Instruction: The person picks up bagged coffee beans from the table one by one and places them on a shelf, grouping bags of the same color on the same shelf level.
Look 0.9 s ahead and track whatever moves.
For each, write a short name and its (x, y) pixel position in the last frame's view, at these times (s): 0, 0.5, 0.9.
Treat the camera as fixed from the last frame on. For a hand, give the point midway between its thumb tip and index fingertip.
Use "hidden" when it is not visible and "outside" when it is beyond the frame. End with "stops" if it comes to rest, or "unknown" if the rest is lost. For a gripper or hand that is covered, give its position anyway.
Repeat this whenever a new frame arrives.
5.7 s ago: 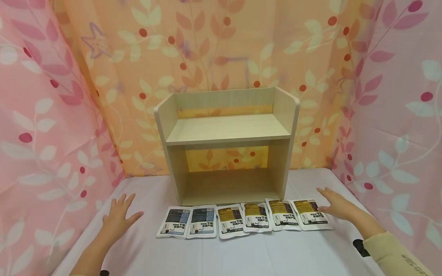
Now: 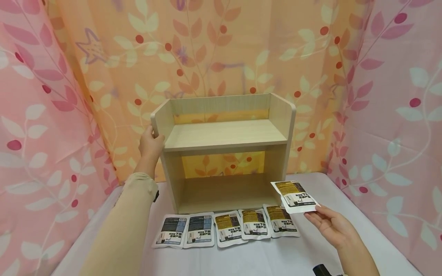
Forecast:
right hand: (316, 206) (313, 202) (311, 198)

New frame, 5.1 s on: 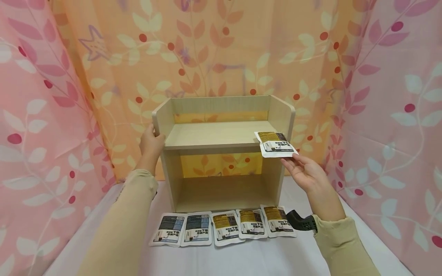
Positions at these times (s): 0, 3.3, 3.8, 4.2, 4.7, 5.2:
white and gold coffee bag: (276, 144) (266, 132) stops
right hand: (291, 152) (279, 135) (287, 138) (291, 138) (296, 144) (301, 164)

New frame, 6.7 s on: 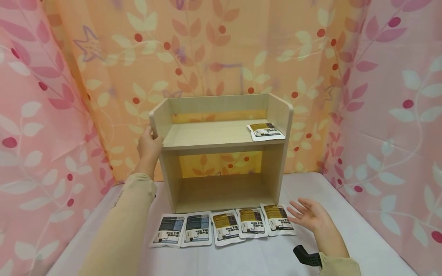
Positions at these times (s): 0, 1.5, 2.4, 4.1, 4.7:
white and gold coffee bag: (278, 219) (278, 219) (279, 220) (286, 214) (286, 207)
right hand: (298, 198) (292, 216) (287, 219) (292, 211) (291, 206)

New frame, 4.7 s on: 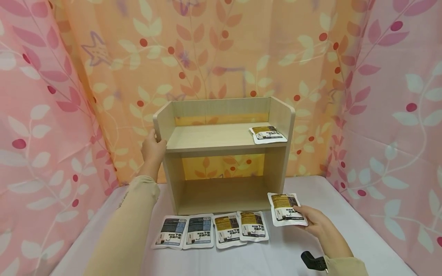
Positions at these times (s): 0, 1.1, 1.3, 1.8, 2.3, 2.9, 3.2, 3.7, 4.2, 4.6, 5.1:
white and gold coffee bag: (287, 209) (285, 200) (284, 198) (283, 195) (282, 190) (279, 184) (278, 181) (277, 177) (274, 175) stops
right hand: (293, 209) (293, 199) (294, 198) (292, 194) (289, 189) (287, 182) (287, 179) (287, 174) (284, 170) stops

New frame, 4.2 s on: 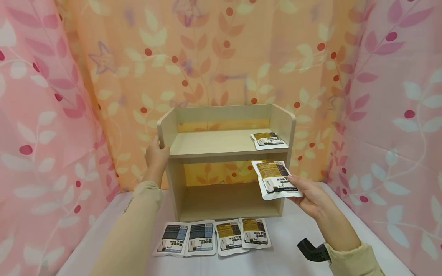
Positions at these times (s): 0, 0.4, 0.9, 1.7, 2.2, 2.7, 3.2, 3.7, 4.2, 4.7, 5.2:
white and gold coffee bag: (276, 179) (276, 178) (274, 176) (272, 174) (266, 166) (260, 157) (253, 145) (247, 140) (244, 137) stops
right hand: (285, 175) (286, 175) (285, 173) (284, 169) (277, 162) (271, 154) (264, 141) (253, 135) (252, 131) (251, 132) (256, 132)

